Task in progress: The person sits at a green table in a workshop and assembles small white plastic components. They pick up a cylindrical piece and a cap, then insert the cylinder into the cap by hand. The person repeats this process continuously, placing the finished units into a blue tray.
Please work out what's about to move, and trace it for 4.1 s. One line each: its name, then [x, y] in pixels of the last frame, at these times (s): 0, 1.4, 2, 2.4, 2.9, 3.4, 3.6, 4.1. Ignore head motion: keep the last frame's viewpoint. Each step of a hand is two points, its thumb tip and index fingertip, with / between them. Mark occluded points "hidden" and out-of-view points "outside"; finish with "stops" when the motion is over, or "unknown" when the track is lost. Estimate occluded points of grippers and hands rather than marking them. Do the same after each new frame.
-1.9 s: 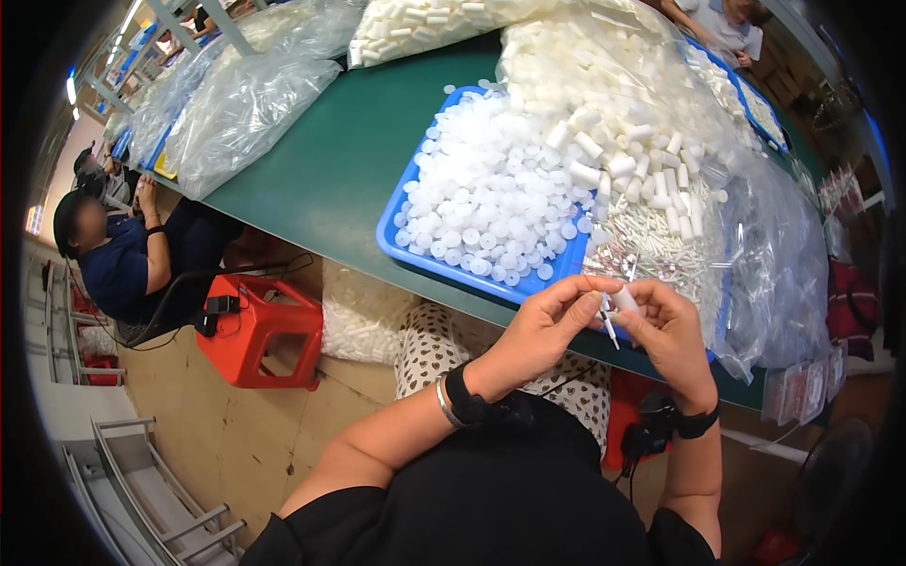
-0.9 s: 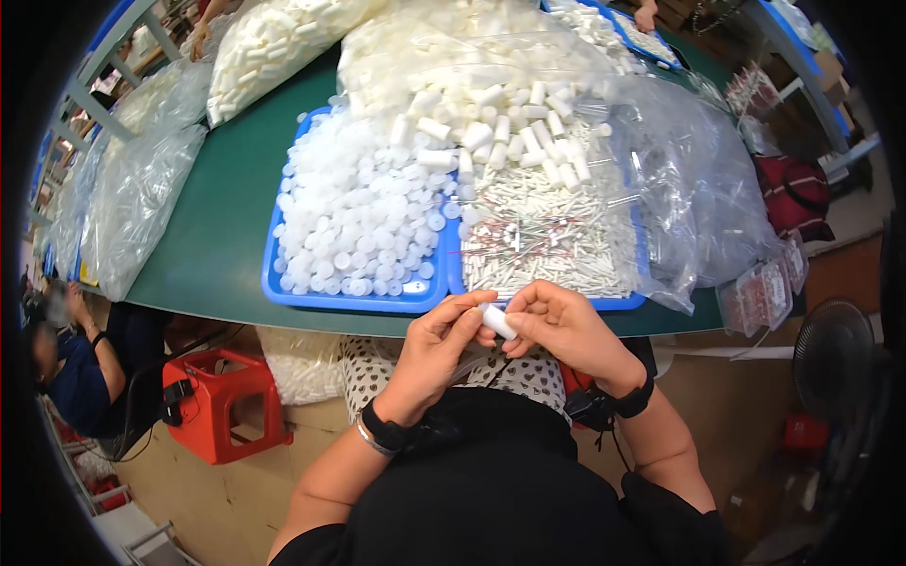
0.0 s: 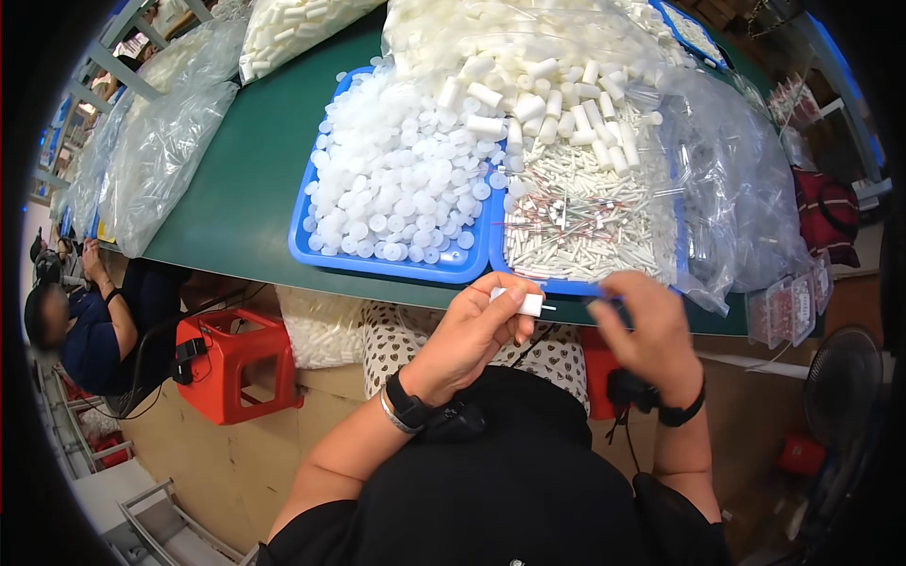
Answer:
white foam cylinder: [521, 301] [509, 321] [509, 314] [500, 308] [483, 350] hidden hidden hidden
left hand: [518, 286]/[535, 293] [497, 294]/[533, 269] [477, 283]/[529, 270] [469, 296]/[514, 275] [471, 323]/[499, 329] [440, 310]/[449, 315] [461, 252]/[465, 239] [473, 242]/[470, 225]
right hand: [600, 307]/[609, 287] [502, 328]/[511, 305] [498, 320]/[505, 298] [499, 315]/[490, 318] [477, 360]/[483, 351] [528, 311]/[530, 303] [554, 237]/[553, 225] [541, 233]/[543, 219]

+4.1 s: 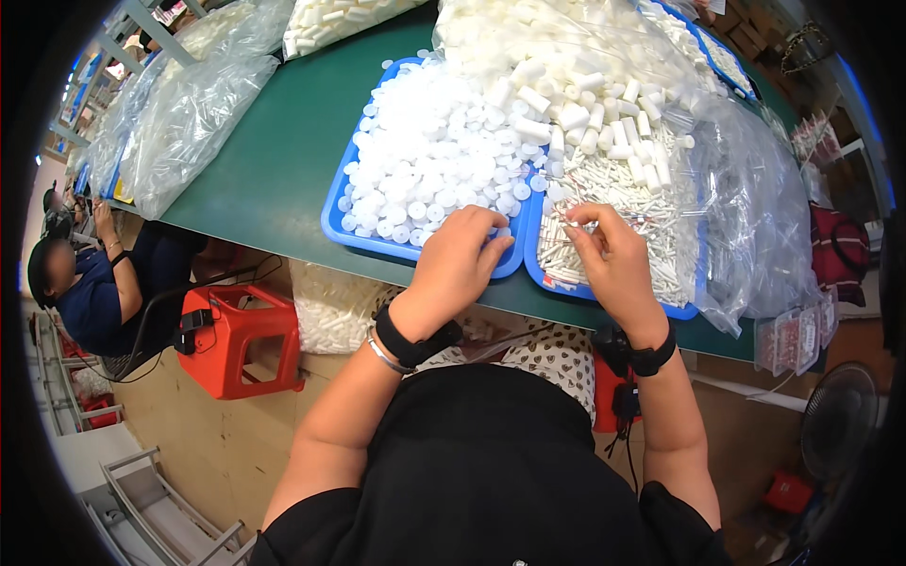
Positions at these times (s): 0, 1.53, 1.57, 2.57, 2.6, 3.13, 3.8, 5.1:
translucent round cap: [501, 232] [545, 280] [546, 281] [509, 255] [510, 252] [502, 246] [538, 270] [551, 285]
thin metal stem with red wires: [578, 225] [554, 284] [555, 284] [536, 268] [538, 267] [532, 257] [546, 276] [556, 316]
left hand: [506, 240]/[505, 224] [536, 282]/[554, 270] [536, 283]/[555, 271] [497, 246]/[517, 240] [496, 245]/[516, 238] [490, 241]/[510, 232] [532, 271]/[545, 257] [549, 286]/[559, 277]
right hand: [573, 239]/[577, 225] [556, 291]/[559, 293] [556, 291]/[559, 294] [566, 268]/[569, 259] [566, 273]/[569, 262] [563, 278]/[566, 264] [546, 289]/[550, 284] [574, 292]/[554, 283]

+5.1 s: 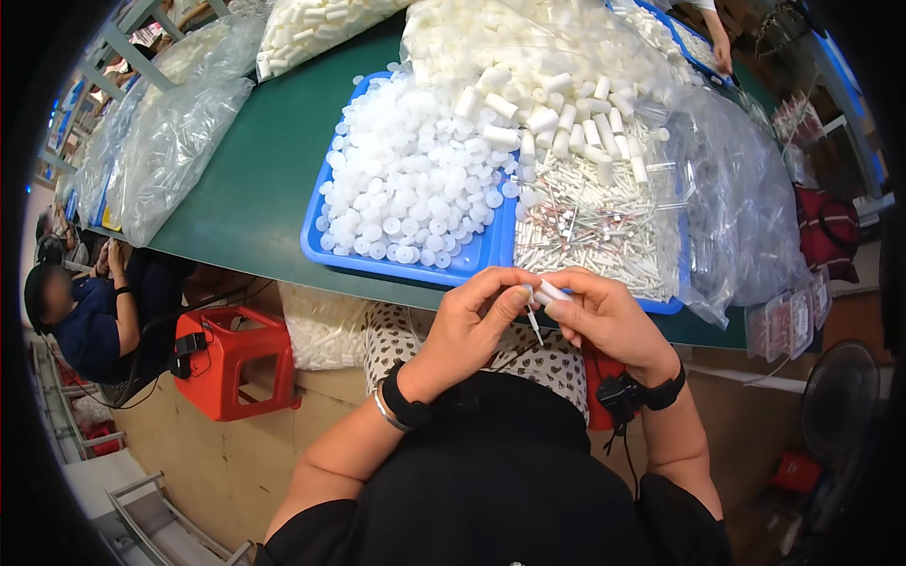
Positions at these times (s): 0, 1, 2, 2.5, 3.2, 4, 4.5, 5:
white foam cylinder: [553, 291] [533, 325] [517, 300] [531, 325] [525, 320] [514, 317] [501, 314] [478, 338]
translucent round cap: [527, 291] [516, 309] [493, 298] [514, 323] [510, 319] [500, 312] [494, 307] [481, 322]
thin metal stem with red wires: [534, 321] [553, 347] [544, 301] hidden hidden hidden hidden hidden
left hand: [523, 292]/[534, 283] [528, 318]/[535, 298] [517, 290]/[523, 286] [552, 340]/[555, 298] [510, 300]/[545, 284] [490, 290]/[528, 270] [472, 293]/[518, 282] [457, 315]/[503, 315]
right hand: [551, 296]/[531, 288] [598, 289]/[602, 278] [549, 323]/[555, 296] [538, 335]/[534, 318] [525, 329]/[529, 306] [505, 321]/[511, 303] [506, 315]/[493, 327] [473, 349]/[472, 329]

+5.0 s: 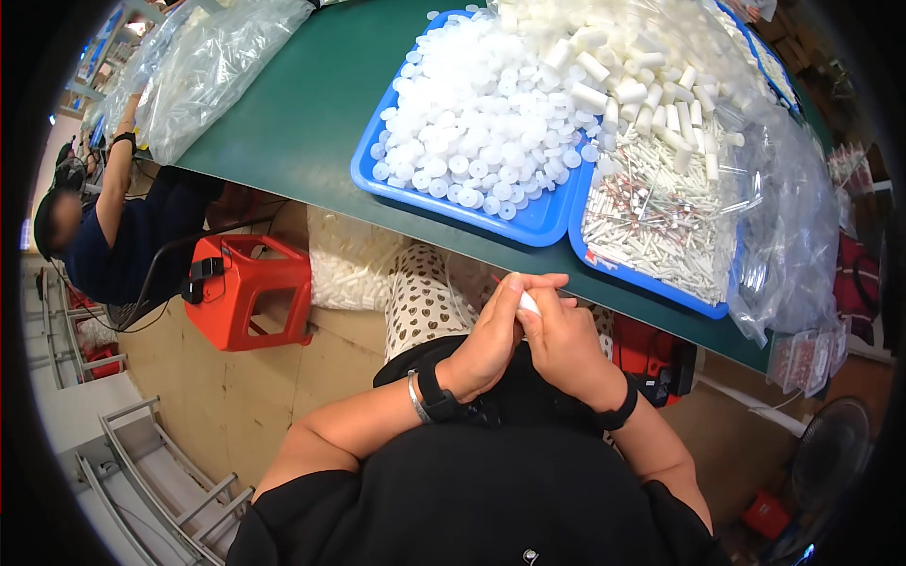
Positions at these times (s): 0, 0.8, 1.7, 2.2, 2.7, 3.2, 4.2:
translucent round cap: [532, 286] [506, 300] hidden hidden hidden hidden hidden
translucent round cap: hidden hidden hidden hidden [531, 177] [564, 224] [572, 234]
thin metal stem with red wires: hidden hidden hidden [626, 217] [661, 201] [630, 225] [610, 256]
left hand: [514, 274]/[559, 283] [473, 259]/[496, 272] [522, 198]/[532, 174] [519, 189]/[525, 172] [528, 181]/[535, 165] [550, 202]/[575, 207] [561, 224]/[579, 217]
right hand: [520, 313]/[521, 292] [513, 311]/[518, 308] [645, 236]/[639, 227] [631, 228]/[633, 216] [672, 210]/[678, 198] [640, 234]/[647, 223] [627, 266]/[631, 257]

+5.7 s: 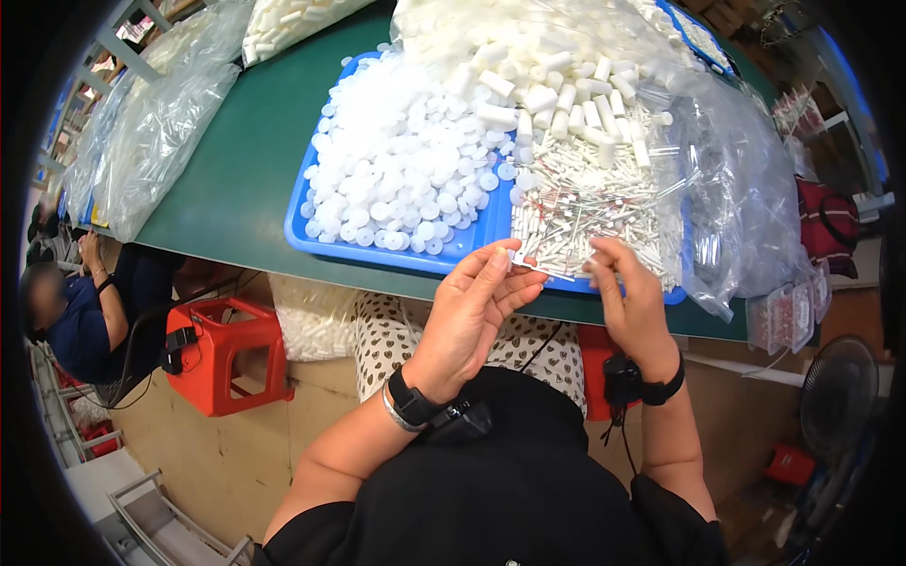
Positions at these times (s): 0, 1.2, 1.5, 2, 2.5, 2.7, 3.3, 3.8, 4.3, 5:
white foam cylinder: hidden hidden hidden [579, 225] [534, 324] [525, 332] [523, 325] [515, 324] [503, 313] [512, 330]
translucent round cap: [510, 256] [535, 265] [504, 248] [511, 261] [515, 304] [516, 305] [512, 311] [495, 318] [481, 315] [498, 330]
thin metal stem with red wires: [541, 269] [548, 271] [527, 265] [533, 291] [523, 330] [526, 328] [533, 332] [539, 336] [530, 313] hidden
left hand: [497, 250]/[519, 244] [530, 272]/[543, 242] [489, 247]/[510, 230] [496, 254]/[525, 236] [501, 296]/[525, 294] [501, 300]/[522, 299] [525, 325]/[529, 293] [517, 316]/[527, 316] [511, 308]/[515, 303] [533, 336]/[540, 291]
right hand: [596, 268]/[594, 250] [562, 273]/[546, 280] [622, 148]/[626, 149] [580, 244]/[595, 239] [543, 327]/[519, 309] [535, 335]/[526, 326] [596, 294]/[601, 292] [640, 280]/[651, 257] [532, 334]/[537, 313] [519, 340]/[515, 321]

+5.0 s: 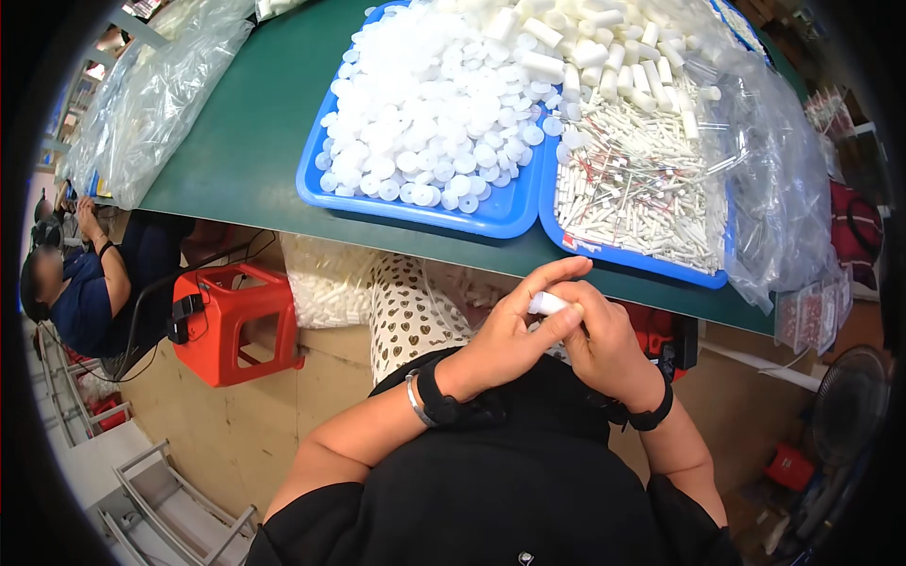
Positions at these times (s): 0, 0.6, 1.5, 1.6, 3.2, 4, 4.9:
white foam cylinder: [551, 304] [561, 299] [534, 306] [537, 303] [533, 319] [510, 303] hidden
translucent round cap: [535, 303] [538, 297] hidden hidden [518, 305] [497, 296] hidden
left hand: [576, 313]/[582, 262] [535, 277]/[568, 248] [516, 273]/[562, 265] [514, 273]/[563, 264] [502, 276]/[554, 277] [443, 267]/[461, 270] [503, 176]/[511, 153]
right hand: [556, 316]/[554, 295] [550, 312]/[558, 288] [528, 312]/[538, 289] [526, 311]/[538, 288] [543, 294]/[521, 334] [500, 317]/[511, 292] [642, 223]/[649, 215]

